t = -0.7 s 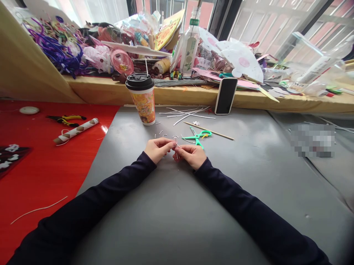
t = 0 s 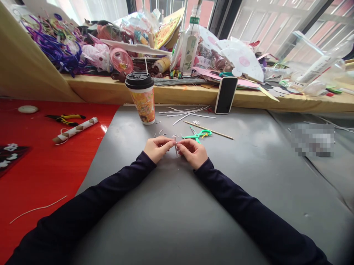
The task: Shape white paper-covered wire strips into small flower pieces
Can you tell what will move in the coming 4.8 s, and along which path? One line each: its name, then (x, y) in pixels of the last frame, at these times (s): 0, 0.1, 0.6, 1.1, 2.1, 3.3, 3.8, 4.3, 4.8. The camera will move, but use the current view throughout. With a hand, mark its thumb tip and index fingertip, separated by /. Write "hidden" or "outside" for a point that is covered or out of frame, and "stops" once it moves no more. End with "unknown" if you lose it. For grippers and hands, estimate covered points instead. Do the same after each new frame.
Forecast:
left hand: (176, 143)/(176, 143) (176, 143)/(176, 144) (178, 143)/(178, 144) (178, 143)/(179, 144) (176, 143)/(175, 144) (177, 145)/(177, 144) (177, 149)/(180, 147) stops
right hand: (179, 146)/(178, 145) (178, 147)/(178, 147) (174, 149)/(173, 155) (174, 151)/(174, 156) (182, 144)/(180, 146) (174, 152)/(172, 149) (180, 145)/(177, 145) (183, 145)/(180, 137) (182, 143)/(180, 141)

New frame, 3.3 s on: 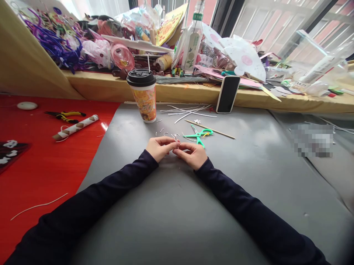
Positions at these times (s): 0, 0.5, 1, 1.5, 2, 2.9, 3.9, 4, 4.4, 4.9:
right hand: (176, 150)/(174, 148) (182, 144)/(179, 144) (185, 144)/(182, 135) (184, 142)/(182, 140) (178, 148)/(177, 146) (182, 145)/(181, 146) (180, 145)/(181, 146) (180, 144)/(181, 146) (183, 145)/(184, 145) (183, 142)/(181, 138)

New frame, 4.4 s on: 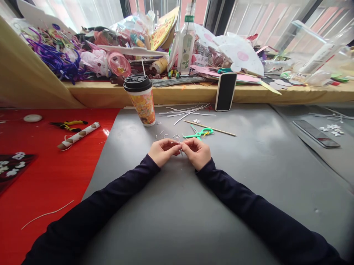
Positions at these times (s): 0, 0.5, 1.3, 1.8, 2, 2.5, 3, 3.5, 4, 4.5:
right hand: (182, 146)/(183, 146) (182, 143)/(180, 139) (184, 143)/(182, 144) (183, 146)/(185, 150) (184, 145)/(185, 148) (184, 144)/(182, 143) (181, 148)/(181, 147) (184, 146)/(183, 143) (183, 147)/(182, 138) (183, 146)/(181, 143)

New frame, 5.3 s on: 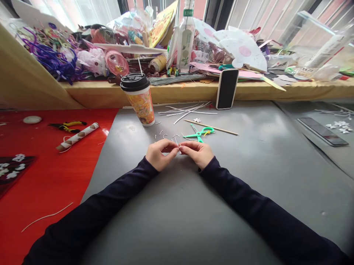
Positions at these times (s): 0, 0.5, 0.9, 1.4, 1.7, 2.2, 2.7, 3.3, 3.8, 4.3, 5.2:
white paper-covered wire bundle: (178, 145) (176, 147) (178, 151) (179, 152) (178, 146) (179, 146) (179, 146) (178, 151) (176, 152) (180, 152) (177, 151)
right hand: (181, 148)/(179, 145) (179, 151)/(176, 147) (180, 149)/(178, 147) (184, 150)/(178, 149) (184, 149)/(179, 148) (186, 152)/(181, 150) (186, 157)/(180, 152) (181, 151)/(180, 148) (182, 154)/(177, 156) (182, 151)/(181, 149) (183, 153)/(179, 153)

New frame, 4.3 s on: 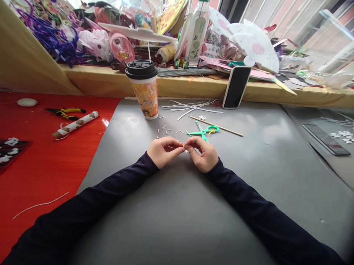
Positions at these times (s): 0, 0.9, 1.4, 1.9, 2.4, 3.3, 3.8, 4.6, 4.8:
right hand: (187, 148)/(186, 145) (187, 150)/(183, 150) (189, 151)/(186, 151) (190, 155)/(186, 153) (187, 151)/(186, 149) (188, 149)/(187, 150) (190, 151)/(188, 152) (191, 152)/(188, 151) (190, 154)/(186, 151)

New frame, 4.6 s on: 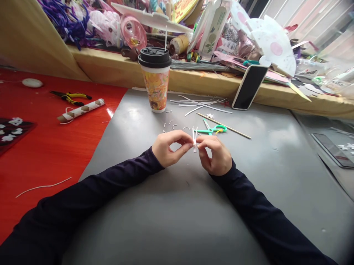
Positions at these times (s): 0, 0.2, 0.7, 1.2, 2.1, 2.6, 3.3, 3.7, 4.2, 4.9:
white paper-covered wire bundle: (195, 141) (194, 141) (195, 140) (196, 142) (194, 137) (194, 148) (195, 152) (195, 148) (191, 137) (188, 135)
left hand: (192, 146)/(195, 144) (193, 147)/(195, 144) (194, 147)/(195, 145) (192, 146)/(194, 146) (195, 147)/(193, 144) (195, 145)/(192, 152) (195, 148)/(192, 155) (196, 143)/(195, 152) (193, 140)/(193, 141) (191, 140)/(188, 142)
right hand: (200, 149)/(199, 147) (199, 150)/(197, 147) (198, 149)/(196, 147) (199, 150)/(198, 150) (197, 148)/(196, 147) (197, 153)/(196, 159) (199, 158)/(199, 164) (200, 152)/(199, 154) (201, 144)/(198, 143) (200, 139)/(199, 133)

